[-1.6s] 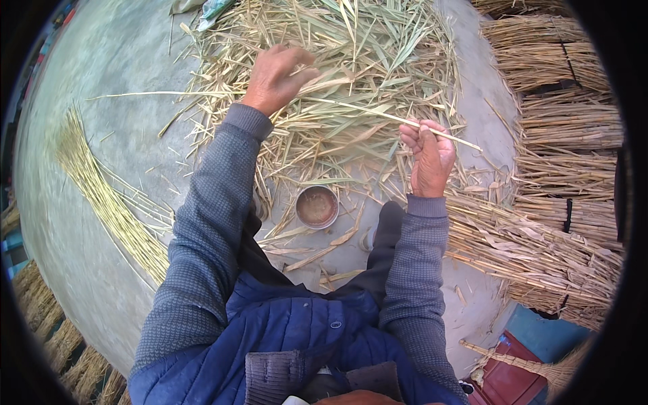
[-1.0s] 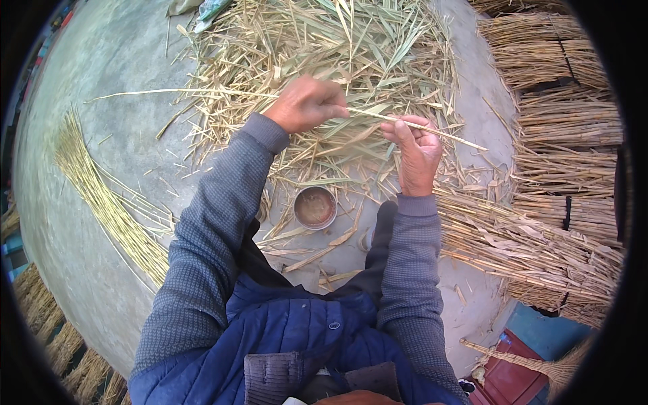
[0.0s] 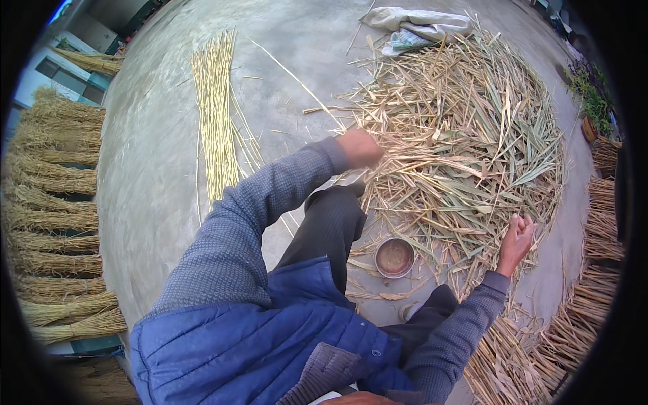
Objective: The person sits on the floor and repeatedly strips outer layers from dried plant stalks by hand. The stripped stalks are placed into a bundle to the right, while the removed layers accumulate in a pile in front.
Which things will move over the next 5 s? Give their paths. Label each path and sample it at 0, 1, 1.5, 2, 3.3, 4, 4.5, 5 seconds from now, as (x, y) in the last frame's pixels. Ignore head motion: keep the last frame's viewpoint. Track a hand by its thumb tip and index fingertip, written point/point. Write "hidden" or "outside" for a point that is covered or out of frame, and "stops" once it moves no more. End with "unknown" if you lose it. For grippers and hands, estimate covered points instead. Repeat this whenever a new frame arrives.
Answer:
long dried leafy stalk: hidden hidden hidden hidden hidden hidden (533, 290) (531, 257)
left hand: (368, 167)/(366, 159) (271, 212)/(269, 207) (270, 204)/(269, 203) (271, 214)/(266, 206) (268, 217)/(265, 212) (267, 203)/(266, 199) (422, 186)/(427, 169) (465, 203)/(464, 200)
right hand: (520, 218)/(528, 217) (469, 349)/(472, 350) (482, 380)/(475, 385) (504, 377)/(500, 382) (511, 372)/(512, 371) (529, 362)/(524, 361) (556, 318)/(556, 311) (553, 280)/(552, 273)

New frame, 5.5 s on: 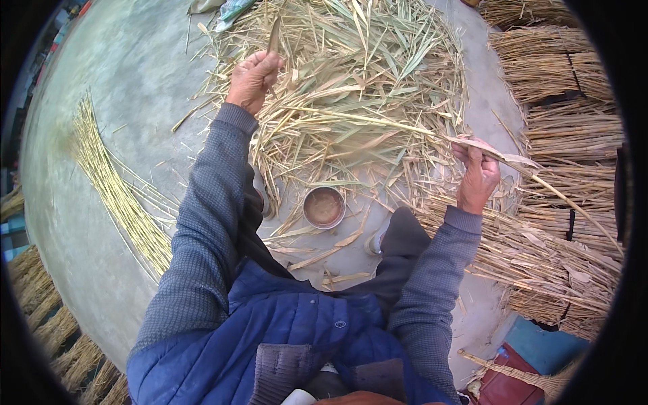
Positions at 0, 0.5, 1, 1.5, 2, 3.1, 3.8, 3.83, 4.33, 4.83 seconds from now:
long dried leafy stalk: (430, 133) (455, 144) (451, 134) (431, 125) (412, 121) (414, 131) (399, 123) (399, 123) (388, 121) (367, 110)
broad tan leaf: hidden hidden hidden (373, 110) (371, 97) hidden hidden hidden hidden hidden
left hand: (277, 58)/(278, 59) (379, 130)/(377, 118) (322, 110)/(317, 108) (353, 114)/(352, 101) (325, 113)/(328, 102) (356, 121)/(354, 112) (364, 123)/(361, 111) (363, 123)/(361, 111) (355, 110)/(352, 102) (328, 109)/(324, 106)
right hand: (476, 143)/(472, 137) (411, 126)/(408, 124) (449, 136)/(453, 123) (444, 125)/(438, 125) (445, 121)/(436, 126) (390, 122)/(387, 121) (408, 119)/(405, 119) (409, 119)/(406, 118) (406, 118)/(402, 120) (420, 112)/(411, 116)

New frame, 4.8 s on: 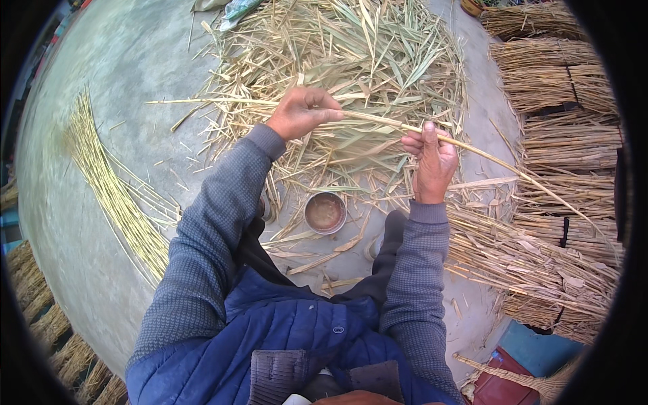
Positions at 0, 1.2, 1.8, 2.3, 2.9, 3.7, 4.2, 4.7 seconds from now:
long dried leafy stalk: (380, 119) (377, 122) (402, 132) (390, 132) (389, 135) (389, 132) (388, 126) (393, 127)
long dry leaf sheath: hidden (402, 112) (421, 126) (353, 83) (325, 81) (337, 49) hidden hidden
left hand: (341, 117)/(336, 114) (318, 101)/(316, 102) (358, 128)/(354, 121) (379, 136)/(374, 129) (377, 116)/(372, 115) (328, 78)/(324, 78) (360, 127)/(355, 117) (368, 133)/(365, 122)
right hand: (431, 124)/(421, 128) (428, 135)/(428, 129) (409, 129)/(403, 127) (411, 131)/(407, 129) (413, 132)/(402, 136) (438, 135)/(430, 138) (435, 134)/(430, 131) (440, 136)/(434, 132)

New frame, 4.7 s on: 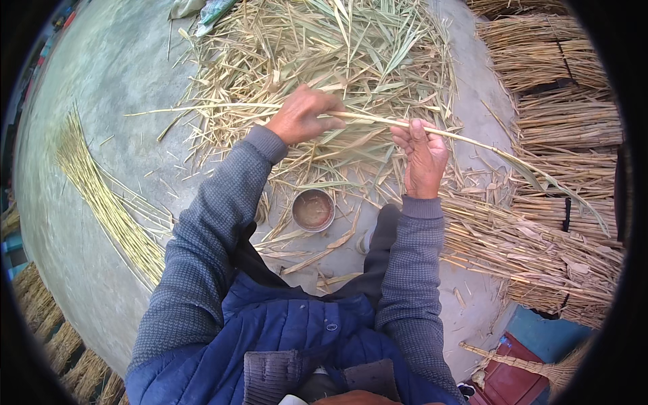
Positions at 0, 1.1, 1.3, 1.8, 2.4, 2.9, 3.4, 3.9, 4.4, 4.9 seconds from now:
long dried leafy stalk: (367, 117) (367, 116) (364, 105) (363, 117) (361, 115) (361, 123) (357, 111) (355, 116) (353, 125) (346, 110)
pale green leaf: hidden hidden hidden (445, 124) (445, 126) (312, 28) hidden hidden hidden hidden
pale green leaf: hidden hidden hidden hidden hidden hidden hidden (451, 128) (449, 88) (440, 103)
left hand: (340, 127)/(336, 115) (356, 121)/(354, 112) (324, 103)/(318, 98) (364, 127)/(360, 117) (340, 118)/(337, 111) (291, 63)/(288, 64) (335, 112)/(327, 106) (344, 123)/(338, 112) (365, 109)/(362, 107) (330, 106)/(324, 101)
right hand: (419, 122)/(413, 119) (390, 114)/(388, 115) (418, 120)/(417, 113) (400, 125)/(394, 120) (417, 128)/(410, 128) (420, 130)/(417, 129) (407, 120)/(404, 117) (412, 128)/(409, 120) (396, 132)/(392, 125) (409, 128)/(405, 123)

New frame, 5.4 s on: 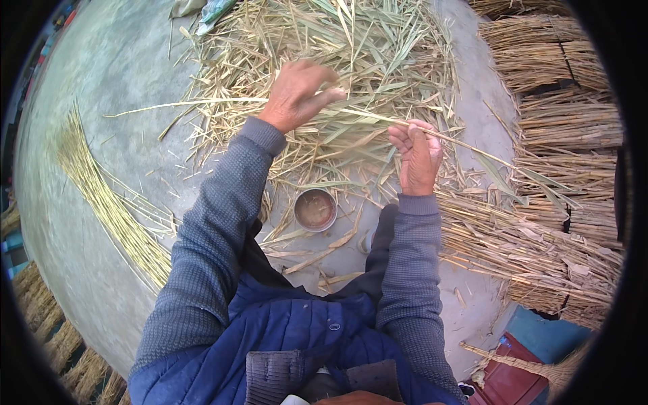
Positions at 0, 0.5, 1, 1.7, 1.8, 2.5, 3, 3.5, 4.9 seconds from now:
long dried leafy stalk: (349, 109) (349, 104) (347, 108) (352, 117) (349, 116) (345, 102) (339, 98) (343, 108) (334, 104)
pale green leaf: hidden hidden (438, 112) (306, 15) (335, 20) hidden hidden hidden hidden
left hand: (341, 97)/(333, 78) (326, 101)/(320, 96) (363, 117)/(358, 108) (272, 43)/(270, 42) (279, 51)/(273, 50) (313, 98)/(305, 92) (291, 92)/(288, 88) (366, 129)/(365, 111) (338, 106)/(330, 100)
right hand: (413, 125)/(408, 120) (415, 125)/(416, 112) (417, 122)/(414, 117) (423, 131)/(422, 128) (426, 132)/(424, 128) (439, 131)/(437, 125) (442, 132)/(438, 125) (416, 128)/(416, 122) (431, 129)/(426, 122)

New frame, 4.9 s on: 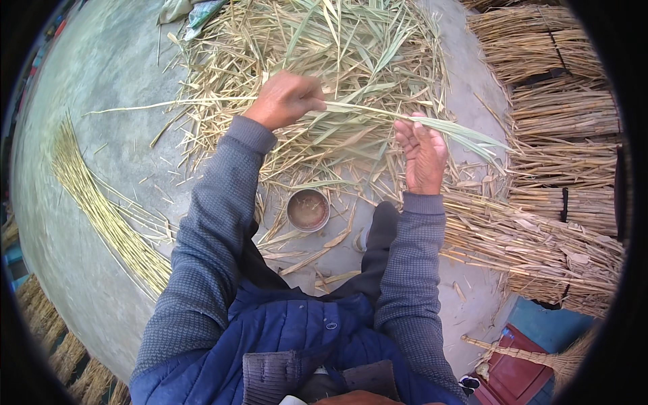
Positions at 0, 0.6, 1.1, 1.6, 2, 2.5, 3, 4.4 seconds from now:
long dried leafy stalk: (319, 103) (320, 111) (318, 124) (306, 107) (312, 102) (312, 101) (303, 109) (287, 108)
pale green leaf: hidden (437, 119) (355, 36) hidden hidden hidden hidden hidden
left hand: (323, 105)/(315, 99) (335, 120)/(326, 114) (337, 94)/(331, 96) (329, 99)/(324, 88) (328, 104)/(318, 104) (311, 102)/(299, 103) (363, 121)/(356, 115) (317, 113)/(308, 107)
right hand: (418, 124)/(414, 117) (409, 125)/(405, 118) (399, 133)/(398, 129) (413, 125)/(412, 120) (417, 125)/(415, 116) (418, 126)/(416, 116) (397, 126)/(397, 119) (415, 124)/(416, 117)

